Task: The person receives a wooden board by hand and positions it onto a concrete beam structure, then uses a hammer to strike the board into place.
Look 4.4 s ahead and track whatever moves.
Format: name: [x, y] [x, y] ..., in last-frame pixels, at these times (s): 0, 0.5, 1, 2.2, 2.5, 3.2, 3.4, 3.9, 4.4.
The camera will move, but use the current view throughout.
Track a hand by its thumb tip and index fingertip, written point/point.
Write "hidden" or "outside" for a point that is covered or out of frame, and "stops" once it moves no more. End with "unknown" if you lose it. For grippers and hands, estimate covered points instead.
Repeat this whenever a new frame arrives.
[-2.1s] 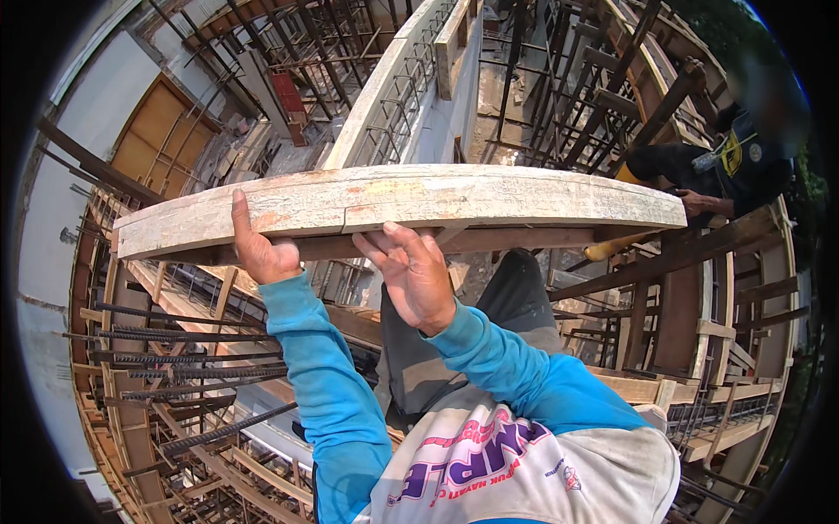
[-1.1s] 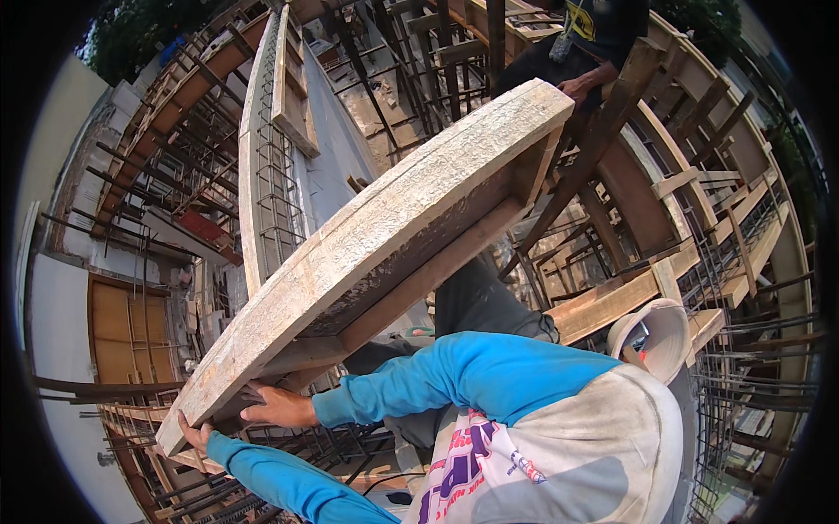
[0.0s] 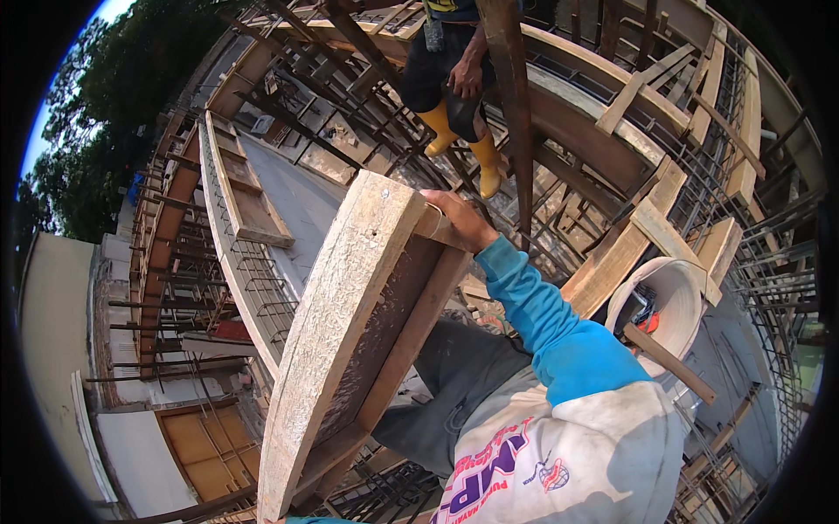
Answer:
wooden formwork panel: [347, 347] [339, 440] [372, 407] [340, 368] [344, 365] [318, 397] [309, 430] [282, 465] [283, 459]
left hand: [251, 503]/[251, 506] outside/[268, 516] [252, 490]/[256, 485] [232, 431]/[231, 427] [234, 427]/[234, 424] [241, 427]/[242, 425] [244, 413]/[243, 413] [251, 481]/[254, 490] [252, 481]/[249, 469]
right hand: [430, 194]/[414, 196] [454, 240]/[438, 245] [470, 264]/[452, 274] [480, 281]/[471, 269] [472, 289]/[472, 261] [417, 343]/[372, 252] [407, 324]/[361, 228] [354, 330]/[329, 262] [381, 371]/[348, 265]

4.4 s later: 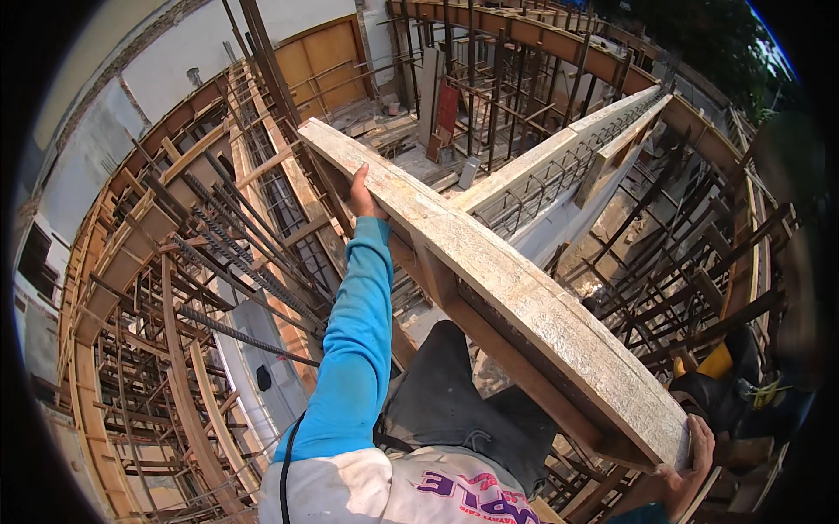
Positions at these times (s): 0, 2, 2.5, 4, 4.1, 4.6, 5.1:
wooden formwork panel: [472, 275] [405, 135] [465, 174] [612, 329] [615, 322] [576, 280] [516, 325]
right hand: [656, 471]/[696, 420] [505, 283]/[491, 278] [512, 274]/[511, 276] outside/[727, 510] outside/[723, 510] [621, 454]/[646, 431] [518, 412]/[522, 396]

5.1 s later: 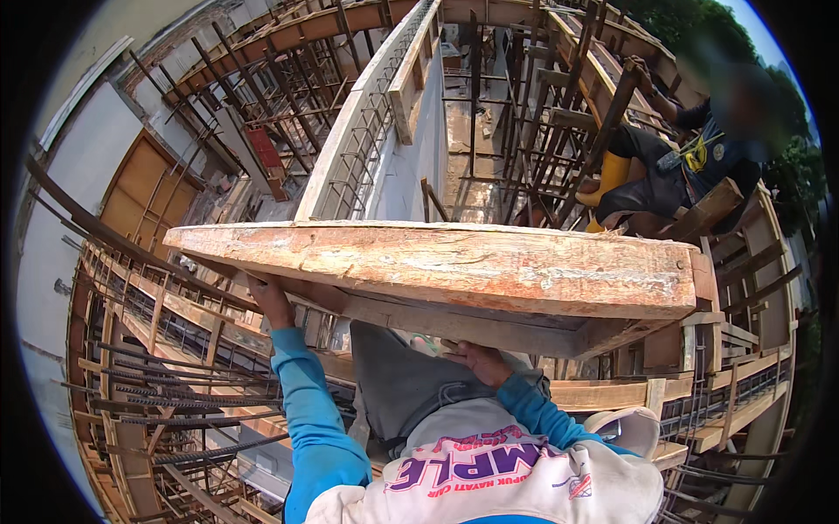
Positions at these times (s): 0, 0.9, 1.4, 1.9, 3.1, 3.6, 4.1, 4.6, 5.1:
wooden formwork panel: [393, 282] [396, 273] [493, 270] [484, 289] [478, 285] [479, 282] [474, 279] stops
hatchet with wooden handle: hidden [647, 447] [647, 447] [647, 447] [673, 423] [649, 311] [640, 294] [603, 291] [658, 278]
left hand: [264, 267]/[256, 260] [227, 263]/[226, 261] [308, 208]/[288, 174] [442, 288]/[454, 211] [477, 300]/[475, 224] [464, 299]/[464, 227] stops
right hand: [462, 342]/[456, 327] [550, 327]/[565, 280] [545, 300]/[555, 260] [580, 374]/[581, 375] [645, 441]/[652, 434] [607, 307]/[618, 287] [621, 303]/[625, 282] [581, 301]/[585, 280] [621, 282]/[618, 263]

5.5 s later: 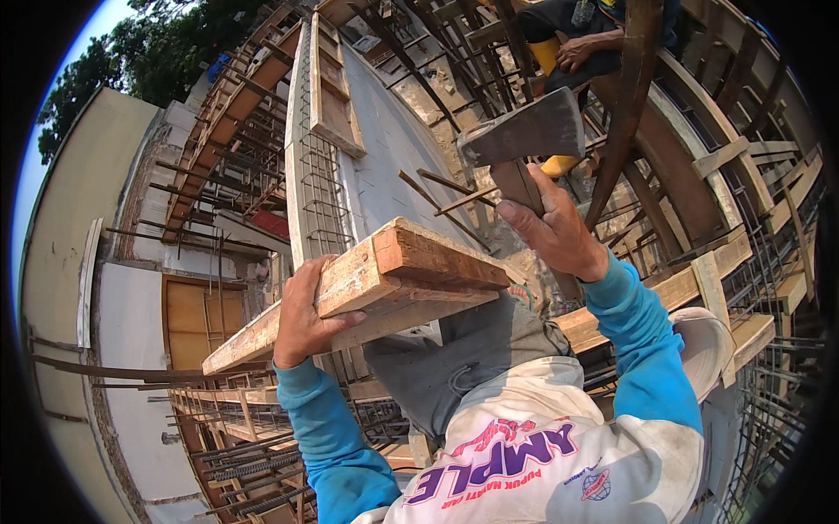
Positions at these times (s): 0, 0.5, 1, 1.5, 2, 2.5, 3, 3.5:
wooden formwork panel: [361, 299] [361, 301] [367, 298] [359, 310] [383, 302] [387, 288] [384, 294] [390, 303]
hatchet with wooden handle: [531, 196] [603, 178] [481, 252] [477, 254] [564, 281] [568, 309] [578, 297] [590, 306]
left hand: [361, 320]/[329, 265] [360, 319]/[330, 264] [358, 314]/[330, 259] [358, 321]/[329, 265] [352, 327]/[322, 267] [332, 316]/[305, 256] [334, 304]/[307, 247] [344, 317]/[317, 256]
right hand: [511, 211]/[513, 190] [559, 196]/[547, 176] [500, 226]/[494, 213] [468, 267]/[470, 226] [544, 276]/[560, 252] [558, 293]/[557, 276] [571, 274]/[568, 276] [585, 275]/[578, 283]

